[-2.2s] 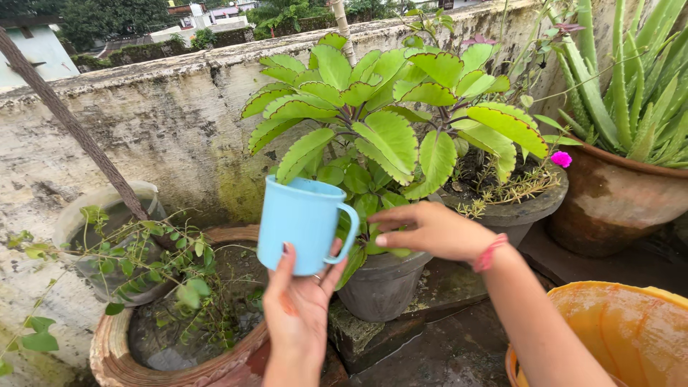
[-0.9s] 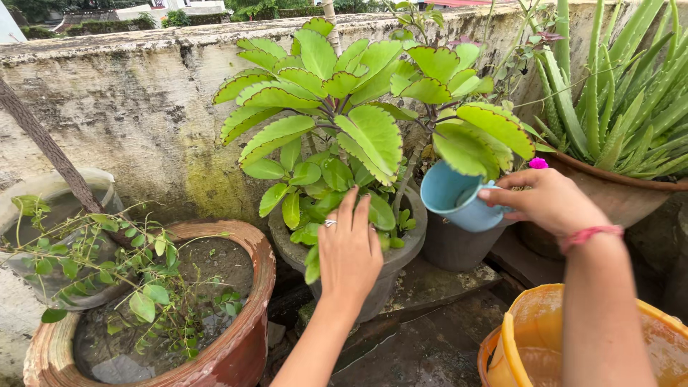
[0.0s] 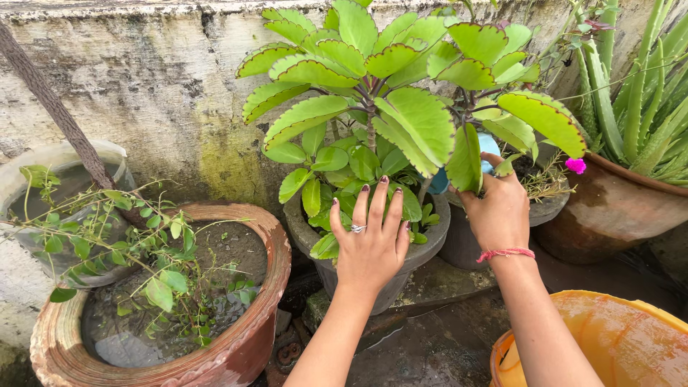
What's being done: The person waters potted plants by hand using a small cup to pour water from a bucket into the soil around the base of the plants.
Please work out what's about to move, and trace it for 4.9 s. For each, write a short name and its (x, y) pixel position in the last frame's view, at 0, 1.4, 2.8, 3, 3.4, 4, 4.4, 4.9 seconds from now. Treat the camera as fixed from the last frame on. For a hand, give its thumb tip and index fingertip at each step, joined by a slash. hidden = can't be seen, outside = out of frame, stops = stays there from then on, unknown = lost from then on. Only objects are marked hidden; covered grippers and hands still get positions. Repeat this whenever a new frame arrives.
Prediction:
light blue plastic mug: (468, 161) (466, 159) (458, 184) (495, 206) (574, 321) outside outside outside
left hand: (402, 223)/(396, 193) (398, 223)/(391, 195) (400, 223)/(392, 194) (418, 233)/(414, 203) (540, 320)/(551, 285) (569, 351)/(572, 313) (570, 351)/(572, 315) (619, 374)/(608, 359)
right hand: (456, 190)/(467, 179) (458, 193)/(465, 181) (469, 191)/(482, 187) (521, 202)/(519, 210) (604, 323)/(610, 335) outside outside (579, 386)/(578, 386)

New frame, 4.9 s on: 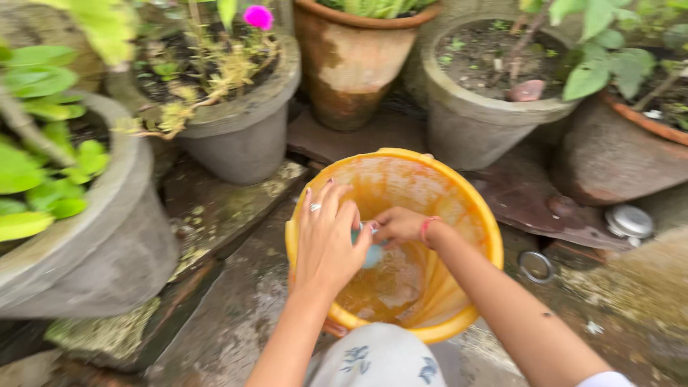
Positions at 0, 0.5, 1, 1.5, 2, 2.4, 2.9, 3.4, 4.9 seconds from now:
light blue plastic mug: (368, 249) (341, 228) (373, 207) (217, 219) outside (0, 161) (144, 137) (106, 139) (29, 152)
left hand: (366, 230)/(357, 221) (436, 236)/(407, 182) (233, 232)/(200, 201) outside outside outside (67, 246)/(32, 202) outside (5, 239)/outside
right hand: (373, 241)/(375, 240) (385, 222)/(379, 215) (397, 204)/(399, 210) (267, 204)/(271, 213) outside (35, 138)/(80, 140) (169, 123)/(191, 122) (132, 129)/(157, 129) (37, 163)/(94, 127)

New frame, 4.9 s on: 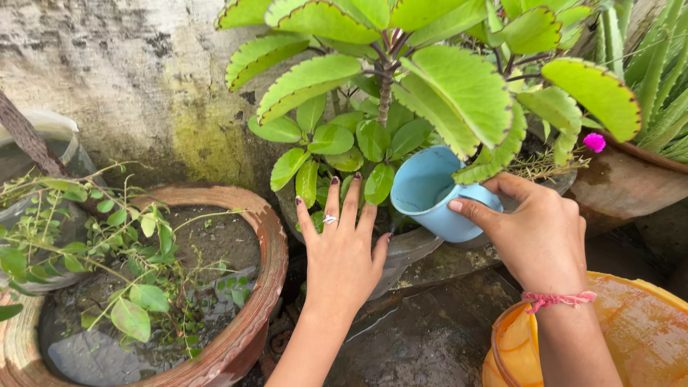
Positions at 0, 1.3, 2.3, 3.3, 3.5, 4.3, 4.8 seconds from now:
light blue plastic mug: (441, 195) (438, 191) (432, 190) (428, 189) stops
right hand: (455, 207)/(486, 195) (450, 203)/(482, 193) (443, 201)/(475, 185) (440, 203)/(471, 183) stops

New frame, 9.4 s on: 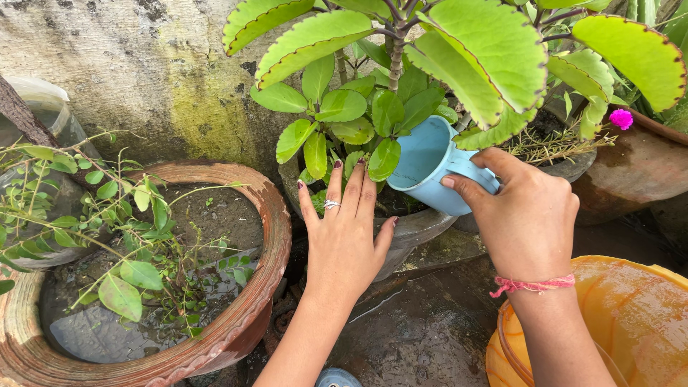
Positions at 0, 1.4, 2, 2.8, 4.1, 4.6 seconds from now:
light blue plastic mug: (432, 166) (433, 169) (442, 172) (476, 163) (494, 26) (459, 44)
left hand: (392, 221)/(367, 176) (389, 223)/(365, 175) (389, 231)/(373, 173) (392, 252)/(390, 187) (335, 82)/(352, 46) (357, 47)/(364, 32)
right hand: (446, 180)/(477, 162) (438, 184)/(468, 168) (463, 175)/(478, 180) (506, 154)/(524, 156) (525, 6)/(548, 0) (487, 15)/outside

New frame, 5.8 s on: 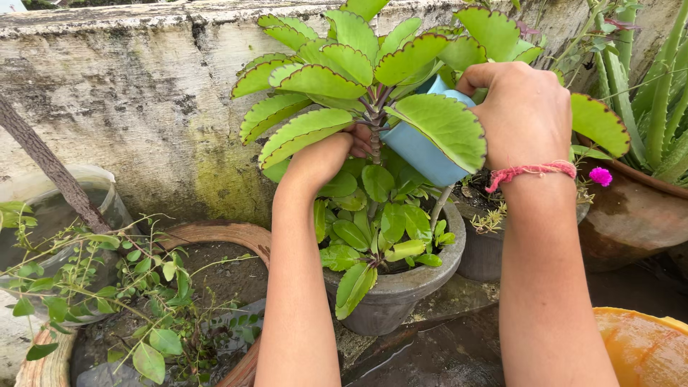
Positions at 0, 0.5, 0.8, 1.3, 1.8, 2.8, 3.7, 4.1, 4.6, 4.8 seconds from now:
light blue plastic mug: (430, 138) (427, 137) (430, 137) (431, 137) (429, 140) (434, 143) (420, 148) (418, 154) stops
left hand: (350, 135)/(366, 135) (349, 136)/(366, 137) (342, 129)/(359, 128) (353, 140)/(370, 132) (355, 135)/(364, 128) (359, 143)/(371, 137) (358, 150)/(368, 141) stops
right hand: (451, 108)/(463, 88) (447, 105)/(456, 84) (450, 105)/(456, 83) (460, 106)/(454, 83) (446, 111)/(455, 93) (448, 117)/(450, 98) (431, 115)/(434, 89) (411, 131)/(409, 103) (413, 126)/(415, 112) (415, 120)/(422, 111)

